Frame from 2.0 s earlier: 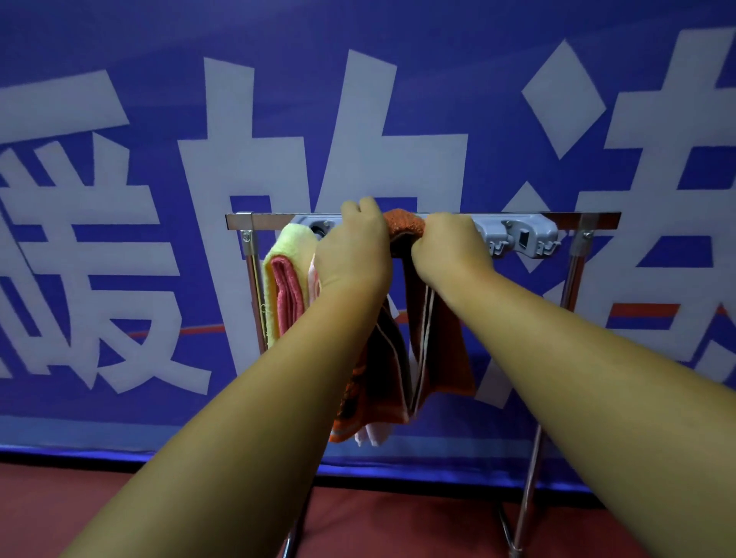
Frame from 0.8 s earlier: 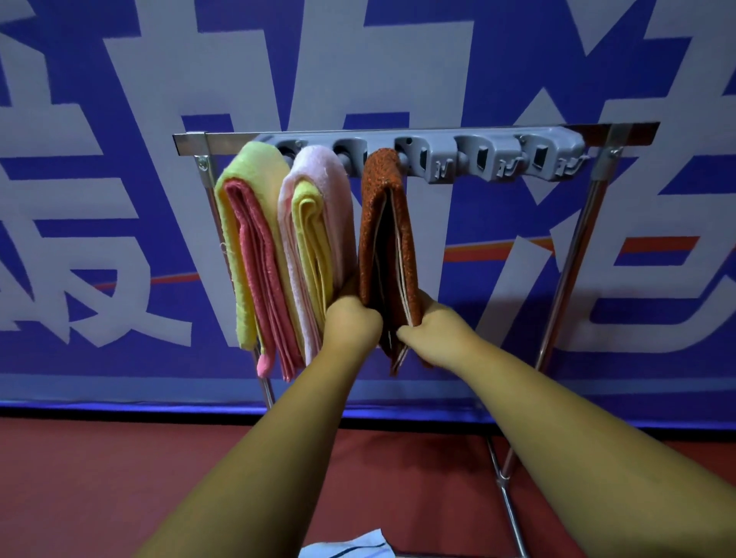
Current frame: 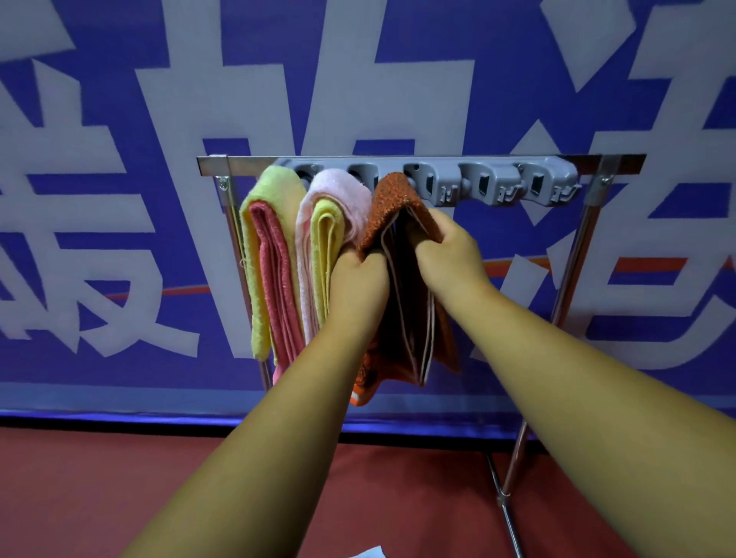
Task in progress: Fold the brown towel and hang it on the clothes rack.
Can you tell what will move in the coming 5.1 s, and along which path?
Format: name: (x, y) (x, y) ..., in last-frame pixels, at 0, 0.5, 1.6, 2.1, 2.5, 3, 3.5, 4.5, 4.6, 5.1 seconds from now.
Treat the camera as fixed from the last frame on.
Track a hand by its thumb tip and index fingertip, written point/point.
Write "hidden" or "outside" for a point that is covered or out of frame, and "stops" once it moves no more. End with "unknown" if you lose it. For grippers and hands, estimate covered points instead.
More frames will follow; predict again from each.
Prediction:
brown patterned towel: (403, 276) (416, 305) (403, 384) (435, 375) (444, 374) (439, 400) (409, 408) (388, 408) (397, 399) (417, 339)
left hand: (379, 259)/(384, 253) (368, 257)/(389, 267) (398, 367)/(414, 354) (429, 323)/(451, 323) (440, 346)/(450, 326) (440, 368)/(453, 338) (416, 334)/(440, 325) (385, 348)/(411, 345) (389, 392)/(410, 381) (403, 366)/(422, 371)
right hand: (411, 233)/(401, 212) (454, 235)/(426, 215) (481, 259)/(481, 281) (488, 264)/(464, 262) (486, 261)/(462, 255) (487, 301)/(462, 257) (439, 322)/(420, 301) (429, 323)/(415, 320) (430, 312)/(417, 309) (478, 288)/(451, 268)

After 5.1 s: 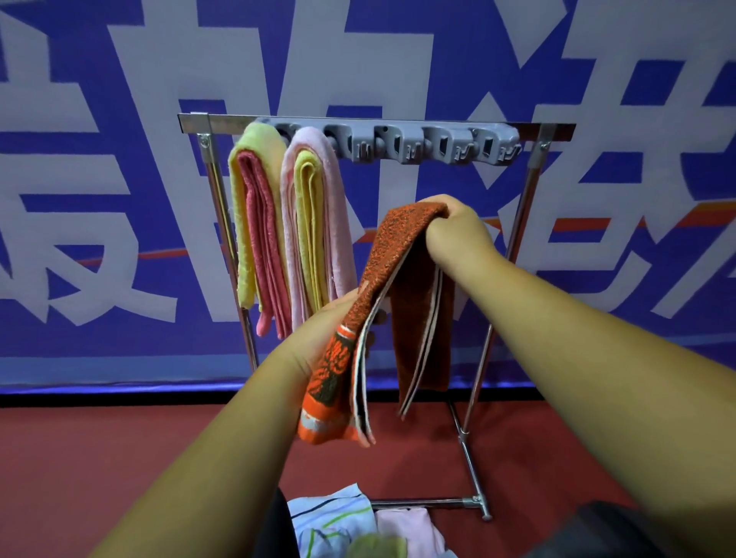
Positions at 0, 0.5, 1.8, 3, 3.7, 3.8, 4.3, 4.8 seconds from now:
brown patterned towel: (385, 270) (413, 269) (429, 314) (379, 235) (367, 215) (367, 217) (375, 212) (367, 233)
left hand: (374, 293)/(390, 298) (364, 330)/(375, 328) (401, 255)/(391, 242) (342, 161)/(345, 149) (354, 245)/(348, 235) (348, 260)/(346, 253) (333, 271)/(325, 246) (367, 327)/(364, 311)
right hand: (435, 226)/(413, 210) (466, 230)/(452, 220) (426, 223)/(421, 237) (400, 160)/(399, 167) (371, 237)/(382, 236) (366, 236)/(380, 237) (387, 232)/(385, 236) (388, 330)/(368, 311)

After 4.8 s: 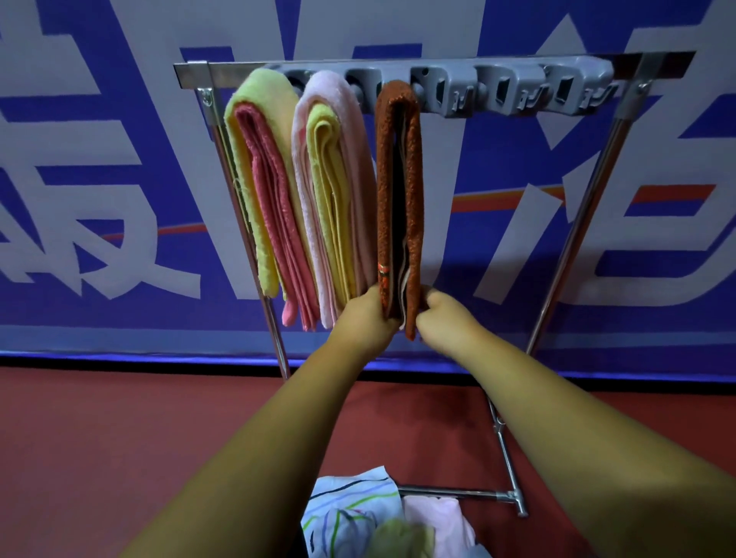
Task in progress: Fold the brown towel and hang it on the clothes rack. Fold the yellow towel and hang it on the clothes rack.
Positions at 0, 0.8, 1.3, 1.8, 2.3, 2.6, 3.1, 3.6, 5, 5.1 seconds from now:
pale yellow towel: (400, 540) (400, 540) outside outside (376, 557) outside outside outside (385, 422) (393, 416)
left hand: (397, 319)/(394, 300) (376, 524)/(379, 523) outside outside (408, 530)/(418, 549) (406, 510)/(407, 502) (382, 413)/(392, 421) (418, 383)/(415, 381) (202, 132)/(226, 140) (189, 115)/(218, 125)
right hand: (422, 324)/(398, 301) (442, 522)/(438, 530) outside outside/(404, 542) (400, 504)/(396, 528) (406, 485)/(404, 482) (392, 433)/(391, 427) (421, 440)/(409, 424) (586, 182)/(572, 191) (593, 141)/(571, 166)

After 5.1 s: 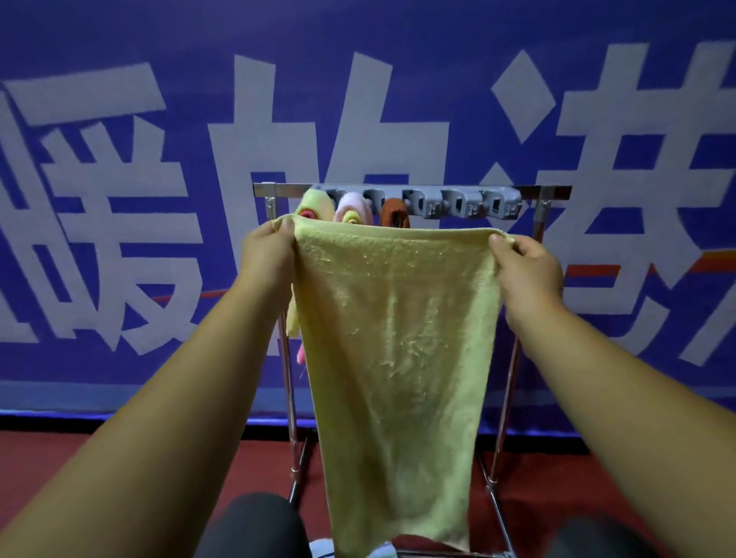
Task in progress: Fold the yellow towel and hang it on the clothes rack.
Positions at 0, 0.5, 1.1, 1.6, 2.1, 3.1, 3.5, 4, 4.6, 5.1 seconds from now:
pale yellow towel: (397, 380) (392, 381) (393, 413) (399, 411) (393, 406) (376, 366) (379, 366) (397, 401) stops
left hand: (289, 217)/(301, 222) (367, 225)/(374, 231) (404, 278)/(391, 293) (393, 298)/(390, 297) (410, 354)/(393, 321) (339, 238)/(349, 242) (337, 215)/(343, 218) (380, 270)/(389, 270) (396, 288)/(405, 280) (398, 303)/(419, 283)
right hand: (496, 234)/(489, 246) (419, 235)/(409, 235) (403, 282)/(391, 274) (396, 301)/(403, 299) (391, 306)/(404, 306) (423, 259)/(422, 261) (422, 235)/(422, 239) (410, 265)/(412, 269) (403, 281)/(405, 282) (405, 287)/(405, 282)

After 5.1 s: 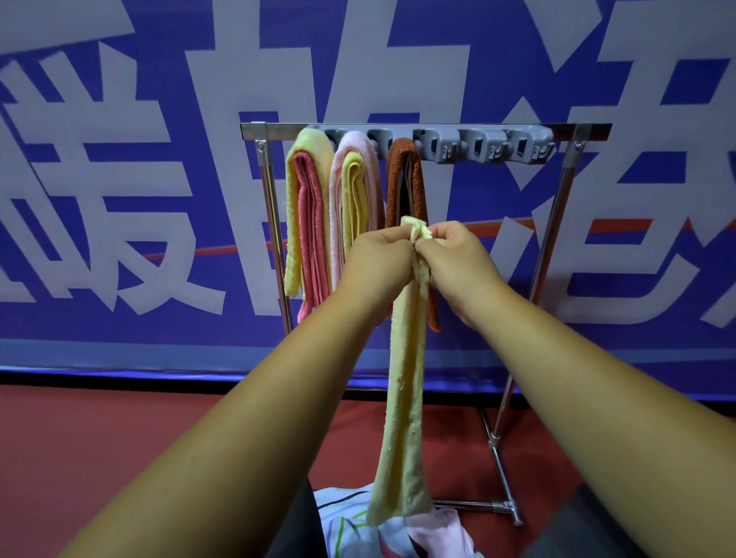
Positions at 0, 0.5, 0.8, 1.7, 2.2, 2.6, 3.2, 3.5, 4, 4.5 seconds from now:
pale yellow towel: (406, 368) (416, 357) (412, 358) (393, 357) (405, 373) (406, 369) (413, 340) (403, 337) (412, 346) (391, 379)
left hand: (407, 259)/(432, 236) (398, 261)/(412, 224) (406, 255)/(404, 255) (394, 212)/(397, 208) (399, 335)/(394, 359) (402, 439)/(397, 421) (406, 429)/(390, 445) (411, 404)/(392, 410) (370, 404)/(370, 403) (363, 378)/(367, 361)
right hand: (416, 240)/(415, 236) (428, 237)/(424, 227) (438, 234)/(423, 226) (385, 330)/(381, 327) (417, 353)/(409, 346) (417, 368)/(416, 357) (416, 350)/(415, 340) (408, 351)/(408, 339) (427, 358)/(422, 352) (438, 415)/(427, 388)

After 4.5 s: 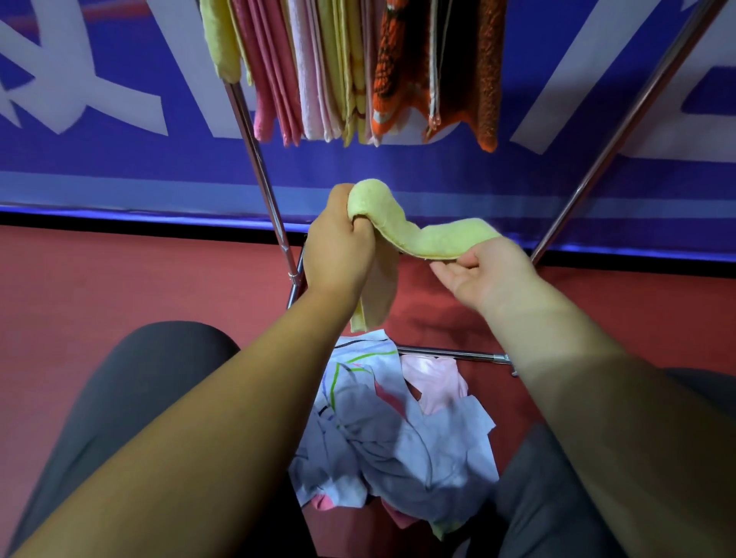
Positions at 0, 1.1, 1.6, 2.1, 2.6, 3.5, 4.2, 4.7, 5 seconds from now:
pale yellow towel: (397, 228) (395, 209) (419, 113) outside hidden outside outside outside outside
left hand: (355, 225)/(363, 200) (369, 220)/(378, 193) (390, 116)/(412, 81) outside unknown
right hand: (460, 279)/(447, 242) (428, 248)/(423, 256) (419, 159)/(412, 187) outside unknown

